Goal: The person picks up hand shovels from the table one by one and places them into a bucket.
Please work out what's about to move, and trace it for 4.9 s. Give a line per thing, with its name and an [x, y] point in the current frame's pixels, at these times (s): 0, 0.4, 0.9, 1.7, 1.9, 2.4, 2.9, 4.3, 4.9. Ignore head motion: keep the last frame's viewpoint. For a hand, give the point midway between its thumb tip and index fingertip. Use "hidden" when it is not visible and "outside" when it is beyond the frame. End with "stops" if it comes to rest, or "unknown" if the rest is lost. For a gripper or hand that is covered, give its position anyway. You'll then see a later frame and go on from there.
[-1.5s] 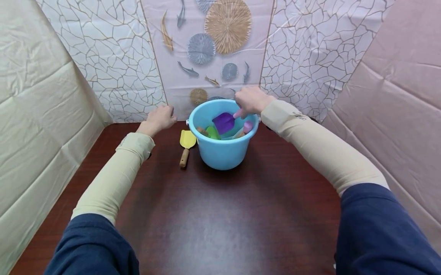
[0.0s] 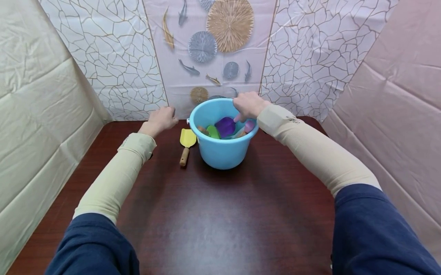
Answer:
left hand: [179, 118] [180, 119] [181, 120] [182, 122] [182, 122] [188, 128] [192, 136] [193, 153] [187, 144]
right hand: [243, 117] [243, 119] [243, 120] [244, 120] [245, 120] [249, 99] [266, 95] [276, 103] [276, 106]

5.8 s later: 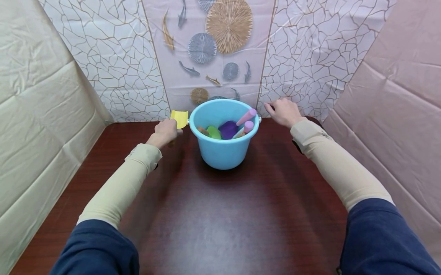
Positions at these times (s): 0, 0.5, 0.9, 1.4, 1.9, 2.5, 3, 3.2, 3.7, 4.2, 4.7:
yellow shovel with wooden handle: [176, 128] [176, 123] [177, 117] [179, 108] [188, 104] [198, 106] [204, 113] [204, 114] [207, 116] [210, 118] [212, 120]
left hand: [182, 132] [182, 129] [183, 123] [184, 114] [190, 110] [200, 111] [204, 116] [204, 116] [208, 118] [212, 119] [214, 121]

